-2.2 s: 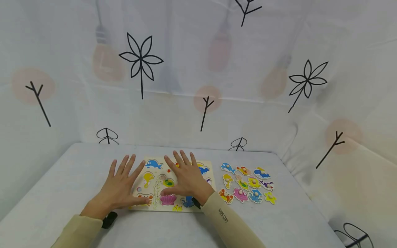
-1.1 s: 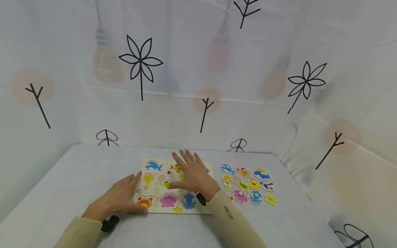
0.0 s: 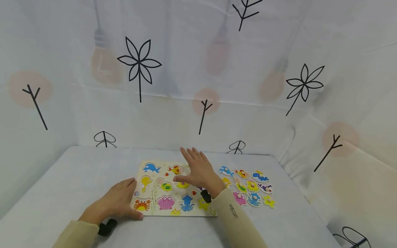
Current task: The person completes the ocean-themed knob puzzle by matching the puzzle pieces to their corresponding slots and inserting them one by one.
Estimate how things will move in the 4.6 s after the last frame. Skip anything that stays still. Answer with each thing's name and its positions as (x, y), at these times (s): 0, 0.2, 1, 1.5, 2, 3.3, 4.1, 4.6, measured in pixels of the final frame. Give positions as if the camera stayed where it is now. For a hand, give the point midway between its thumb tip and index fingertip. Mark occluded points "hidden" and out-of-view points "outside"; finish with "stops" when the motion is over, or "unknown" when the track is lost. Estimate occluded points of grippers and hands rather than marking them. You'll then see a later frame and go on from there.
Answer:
right hand: (182, 164) (188, 165) (211, 164) (221, 163) (227, 166) (229, 172) stops

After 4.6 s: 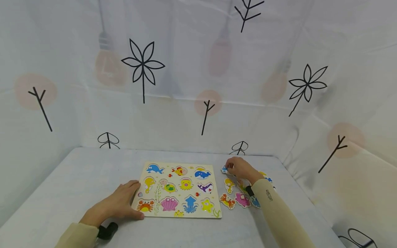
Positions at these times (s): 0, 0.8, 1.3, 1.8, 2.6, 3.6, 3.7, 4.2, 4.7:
light blue dolphin puzzle piece: (226, 170) (210, 164) (194, 164) (176, 164) (157, 168) stops
right hand: (232, 171) (215, 165) (199, 165) (181, 166) (163, 169) (158, 168) stops

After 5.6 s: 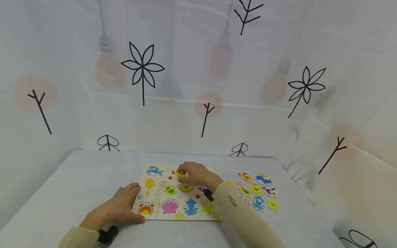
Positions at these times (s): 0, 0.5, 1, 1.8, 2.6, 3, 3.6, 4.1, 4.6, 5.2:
red and yellow fish puzzle piece: (245, 177) (245, 177) (245, 177) (245, 177) (245, 175) (245, 175) (245, 176) (240, 174) (230, 173) (215, 169)
right hand: (183, 178) (207, 176) (228, 169) (244, 172) (250, 178) (250, 178) (250, 178) (244, 175) (233, 174) (220, 170)

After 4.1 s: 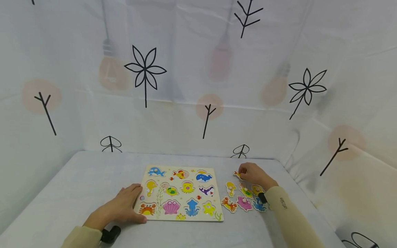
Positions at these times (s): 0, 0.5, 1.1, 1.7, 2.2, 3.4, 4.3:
red and yellow fish puzzle piece: (241, 175) (231, 174) (216, 170) (198, 168) (185, 171) (180, 174) (180, 173)
right hand: (245, 177) (234, 175) (221, 171) (203, 170) (190, 172) (184, 175) (184, 176)

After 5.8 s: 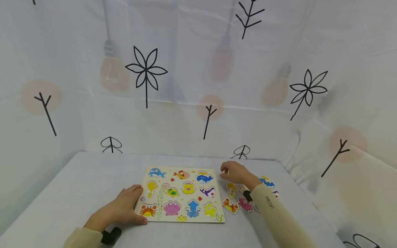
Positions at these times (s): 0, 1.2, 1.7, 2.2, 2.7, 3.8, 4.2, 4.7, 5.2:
dark blue whale puzzle piece: (267, 182) hidden (265, 181) (265, 182) (265, 181) (254, 178) (245, 177) (235, 175) (225, 174)
right hand: (226, 175) (267, 180) (272, 184) (272, 183) (272, 183) (259, 179) (251, 178) (240, 176) (229, 175)

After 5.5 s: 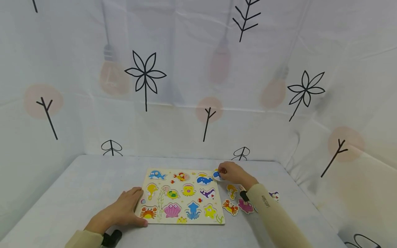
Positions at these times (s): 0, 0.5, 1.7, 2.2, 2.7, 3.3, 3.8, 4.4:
dark blue whale puzzle piece: (220, 175) (212, 176) (204, 179) stops
right hand: (224, 176) (217, 176) (208, 180) (208, 180) (211, 176) (224, 178) (231, 187) (234, 189)

